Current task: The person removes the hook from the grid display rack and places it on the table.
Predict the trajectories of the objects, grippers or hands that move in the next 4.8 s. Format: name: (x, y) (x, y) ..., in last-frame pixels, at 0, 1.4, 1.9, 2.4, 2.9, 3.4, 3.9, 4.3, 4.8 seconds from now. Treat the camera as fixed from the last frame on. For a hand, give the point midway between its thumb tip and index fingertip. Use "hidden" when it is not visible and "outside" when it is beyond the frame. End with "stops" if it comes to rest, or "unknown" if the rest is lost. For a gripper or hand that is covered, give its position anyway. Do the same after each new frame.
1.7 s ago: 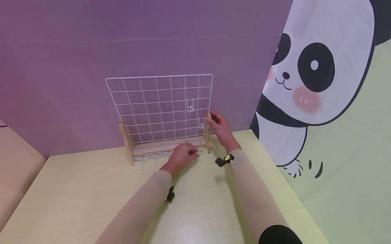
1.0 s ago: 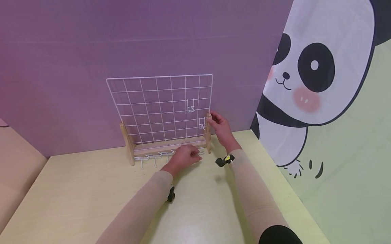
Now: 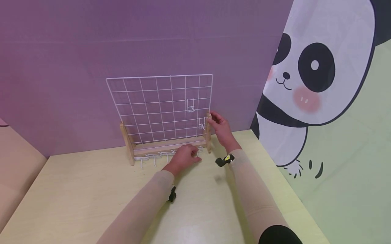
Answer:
white wire hook: (191, 107) (191, 107) (191, 107) (191, 107) (192, 107) (192, 105) (192, 103) (188, 108) (177, 117)
left hand: (194, 157) (193, 150) (187, 128) (189, 112) (191, 112) (190, 109) (188, 106) (181, 110) (169, 118)

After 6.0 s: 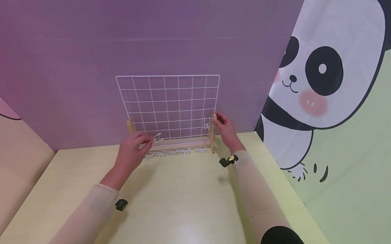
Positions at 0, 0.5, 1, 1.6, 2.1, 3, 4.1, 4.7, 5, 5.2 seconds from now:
white wire hook: (156, 138) (151, 147) (150, 155) (151, 160) (151, 163) (152, 165) (151, 166) (152, 167) (154, 168) hidden
left hand: (149, 141) (143, 150) (142, 156) (143, 160) (144, 163) (145, 168) (146, 173) (146, 172) (152, 165) unknown

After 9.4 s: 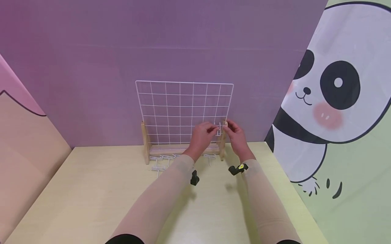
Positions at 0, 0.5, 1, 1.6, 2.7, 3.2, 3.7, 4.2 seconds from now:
white wire hook: (218, 129) (218, 128) (213, 133) (207, 139) (191, 152) (187, 156) (181, 162) (178, 166)
left hand: (213, 129) (212, 127) (205, 131) (198, 137) (184, 149) (179, 155) (174, 160) (171, 161)

